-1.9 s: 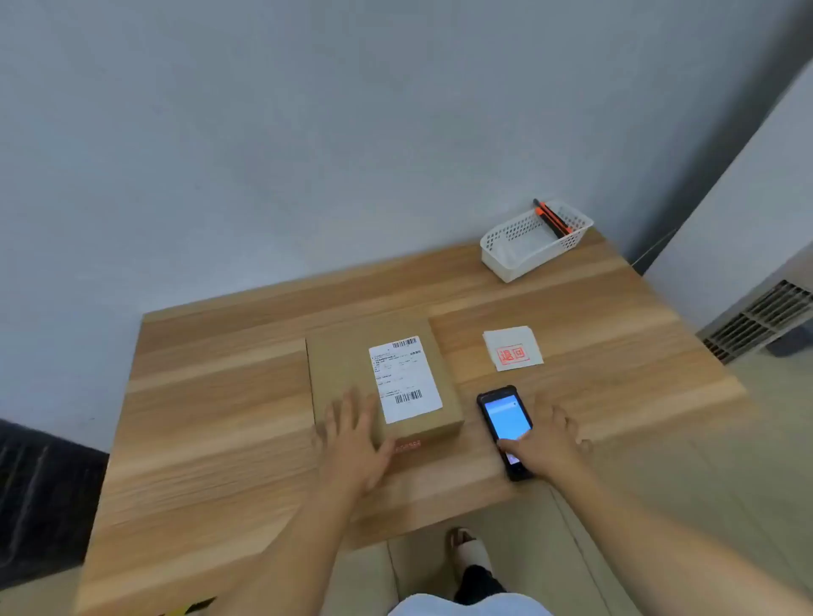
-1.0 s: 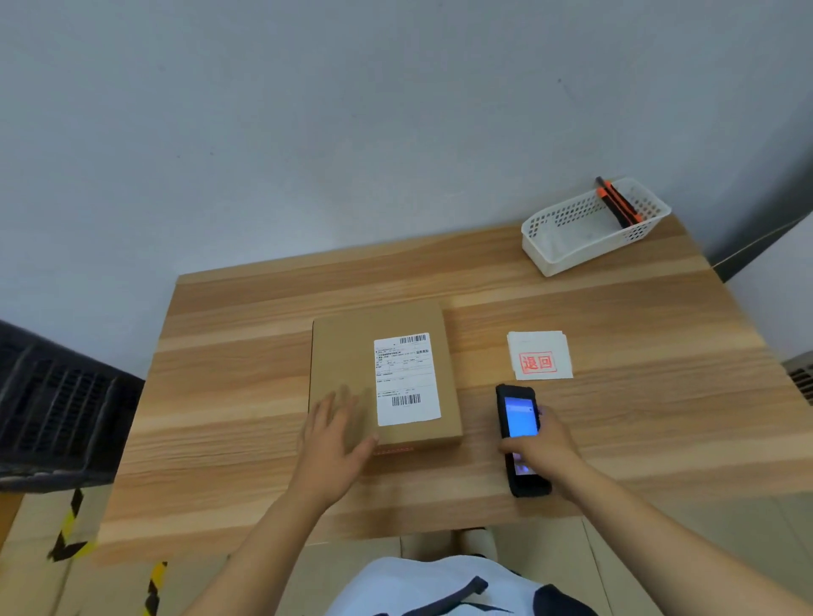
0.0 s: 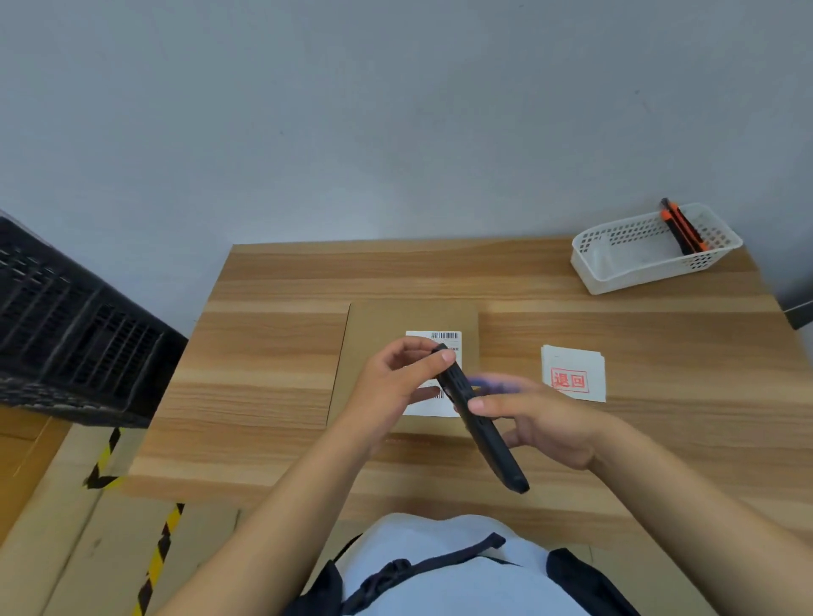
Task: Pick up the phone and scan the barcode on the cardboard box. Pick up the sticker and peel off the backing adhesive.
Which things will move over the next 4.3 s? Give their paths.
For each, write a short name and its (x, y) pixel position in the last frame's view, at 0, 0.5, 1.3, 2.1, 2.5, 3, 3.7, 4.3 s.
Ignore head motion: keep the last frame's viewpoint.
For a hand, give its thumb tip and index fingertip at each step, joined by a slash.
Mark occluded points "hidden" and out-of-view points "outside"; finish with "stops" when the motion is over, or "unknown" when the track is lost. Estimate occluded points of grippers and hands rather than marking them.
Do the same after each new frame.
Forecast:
black smartphone: (480, 419) (430, 408) (472, 465) (479, 471) (521, 480) (540, 472) (527, 458) (530, 461)
left hand: (453, 359)/(444, 353) (399, 339)/(407, 337) (380, 416)/(399, 365) (378, 415)/(399, 366) (393, 417)/(405, 357) (407, 421)/(410, 358) stops
right hand: (468, 404)/(444, 382) (408, 385)/(405, 369) (425, 461)/(470, 443) (428, 466)/(476, 456) (469, 472)/(521, 450) (508, 455)/(558, 447) (507, 430)/(561, 436) (552, 384)/(604, 390)

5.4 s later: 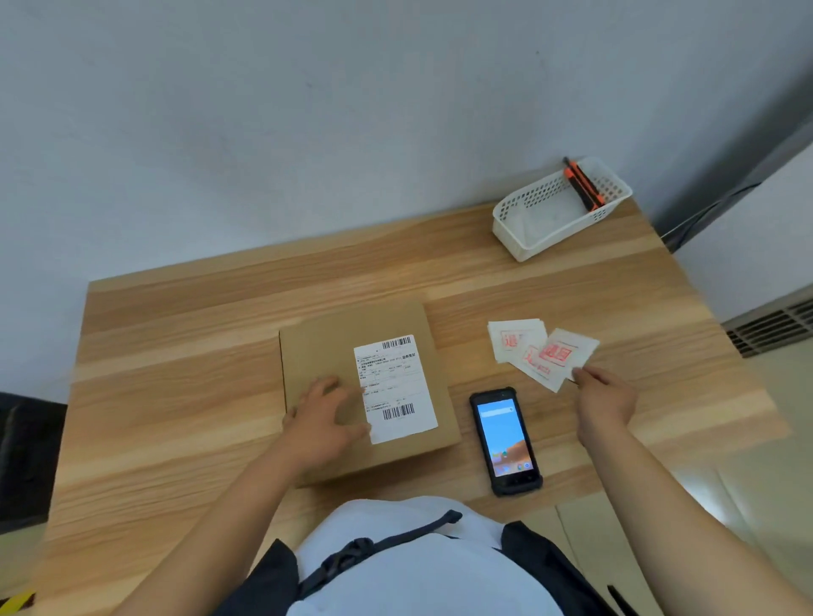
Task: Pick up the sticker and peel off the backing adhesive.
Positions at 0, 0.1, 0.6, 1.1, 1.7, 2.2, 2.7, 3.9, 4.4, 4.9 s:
white sticker with red stamp: (565, 352) (556, 352) (359, 373) (278, 371) (256, 385) (273, 417) (290, 415) (293, 417) (257, 463) (257, 474)
left hand: (368, 425)/(362, 385) (357, 399)/(358, 372) (300, 386)/(297, 335) (219, 389)/(220, 342) (182, 404)/(183, 372) (170, 437)/(199, 394) (179, 459)/(213, 412) (203, 483)/(210, 428) (215, 466)/(197, 437) (221, 462)/(214, 423)
right hand: (575, 375)/(576, 368) (562, 368)/(564, 362) (399, 393)/(382, 393) (314, 427)/(303, 414) (297, 424)/(282, 424) (309, 426)/(305, 398) (329, 431)/(322, 406) (328, 430)/(340, 391) (214, 472)/(231, 450) (226, 464)/(238, 445)

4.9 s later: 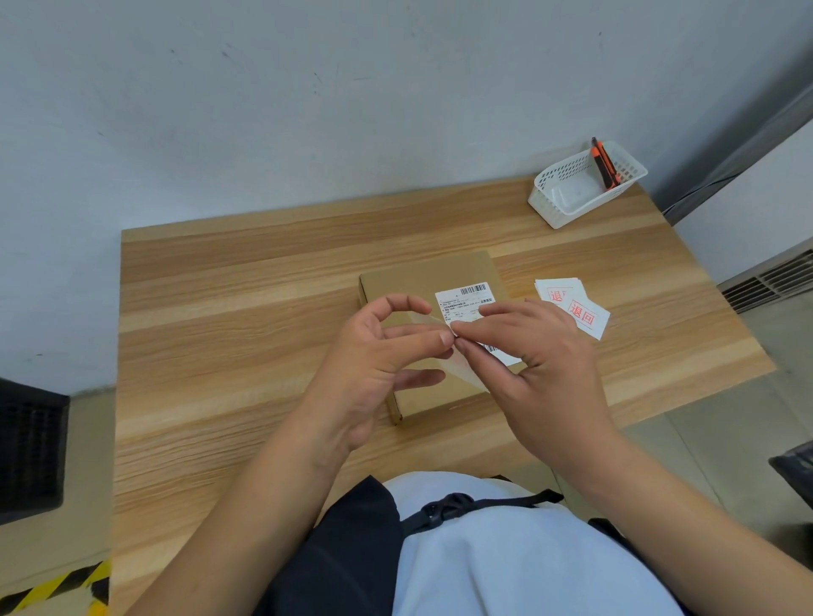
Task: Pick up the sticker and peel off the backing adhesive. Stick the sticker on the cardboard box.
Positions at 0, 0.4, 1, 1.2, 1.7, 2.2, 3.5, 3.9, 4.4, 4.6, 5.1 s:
white sticker with red stamp: (462, 359) (460, 360) (452, 388) (443, 388) (482, 370) (518, 334) (669, 267) (684, 277) (655, 253) (631, 260) (612, 292)
translucent sticker backing paper: hidden hidden hidden hidden (453, 373) (454, 337) (583, 190) (557, 195) stops
left hand: (454, 338)/(436, 307) (452, 342)/(432, 312) (458, 351)/(431, 323) (460, 357)/(441, 334) (438, 373)/(430, 351) (425, 357)/(457, 350) (602, 166)/(611, 161) (580, 201)/(573, 191) (616, 247)/(604, 254) (626, 260)/(607, 275) (590, 300)/(584, 306)
right hand: (463, 337)/(451, 330) (460, 343)/(449, 335) (462, 347)/(457, 342) (468, 356)/(469, 356) (515, 359)/(513, 357) (562, 333)/(570, 328) (677, 274)/(685, 270) (687, 286)/(697, 282) (661, 267)/(668, 263) (642, 280)/(645, 277) (618, 313)/(614, 308)

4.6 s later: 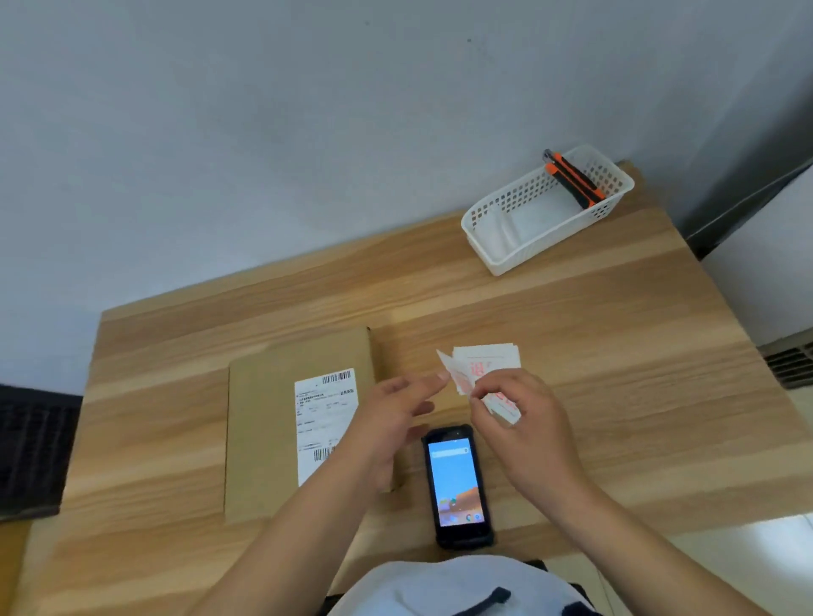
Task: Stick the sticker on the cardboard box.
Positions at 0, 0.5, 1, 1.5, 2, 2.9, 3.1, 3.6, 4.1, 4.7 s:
white sticker with red stamp: (457, 373) (428, 417) (453, 422) (388, 441) (260, 439) (250, 388) (252, 386) stops
left hand: (448, 374)/(444, 384) (392, 427)/(396, 430) (390, 429)/(394, 425) (344, 448)/(348, 446) (224, 453)/(220, 449) (229, 401)/(221, 383) (231, 401)/(222, 380) (231, 395)/(222, 374) (230, 393)/(224, 371) (229, 395)/(220, 377)
right hand: (474, 401)/(468, 401) (420, 451)/(416, 444) (518, 404)/(493, 400) (438, 442)/(427, 420) (303, 430)/(305, 418) (278, 376)/(287, 357) (281, 377)/(289, 357) (288, 374)/(292, 357) (289, 372)/(293, 355) (286, 374)/(304, 357)

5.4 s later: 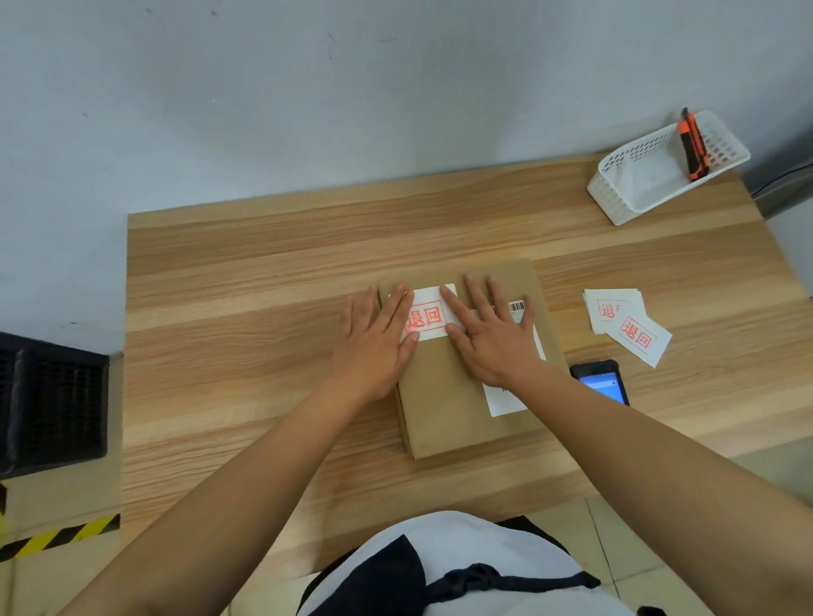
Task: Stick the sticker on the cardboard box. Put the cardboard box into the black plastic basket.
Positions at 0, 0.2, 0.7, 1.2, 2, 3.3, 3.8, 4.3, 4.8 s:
flat cardboard box with shipping label: (473, 357) (473, 357) (473, 357) (473, 357) (477, 358) outside outside outside outside
white sticker with red stamp: (426, 312) (426, 314) (426, 314) (428, 315) (430, 319) outside outside hidden hidden
left hand: (413, 331)/(404, 290) (407, 330)/(397, 290) (414, 333)/(401, 292) (397, 334)/(391, 295) (417, 407)/(396, 374) outside outside unknown
right hand: (451, 322)/(448, 286) (459, 319)/(454, 283) (451, 314)/(446, 280) (483, 319)/(477, 284) (557, 353)/(560, 340) outside outside outside outside

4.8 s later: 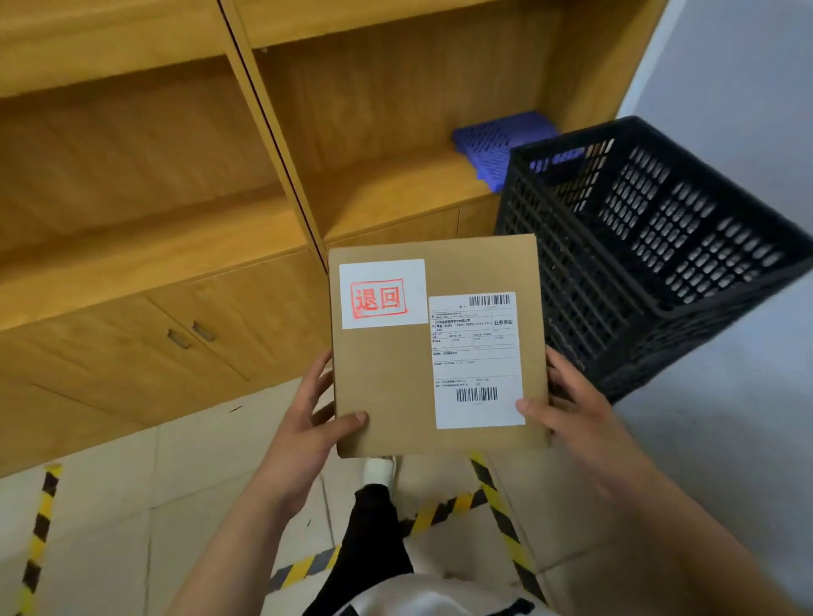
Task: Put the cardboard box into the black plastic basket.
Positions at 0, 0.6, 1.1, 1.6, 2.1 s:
flat cardboard box with shipping label: (440, 347) (535, 168) (665, 136) (664, 206) (626, 248)
white sticker with red stamp: (384, 293) (510, 106) (667, 67) (680, 154) (641, 209)
left hand: (362, 413)/(332, 344) (461, 178)/(456, 137) (589, 119)/(607, 86) (622, 172)/(627, 164) (605, 217)/(601, 221)
right hand: (518, 402)/(531, 343) (562, 210)/(607, 174) (700, 172)/(739, 164) (706, 221)/(704, 235) (663, 257)/(649, 265)

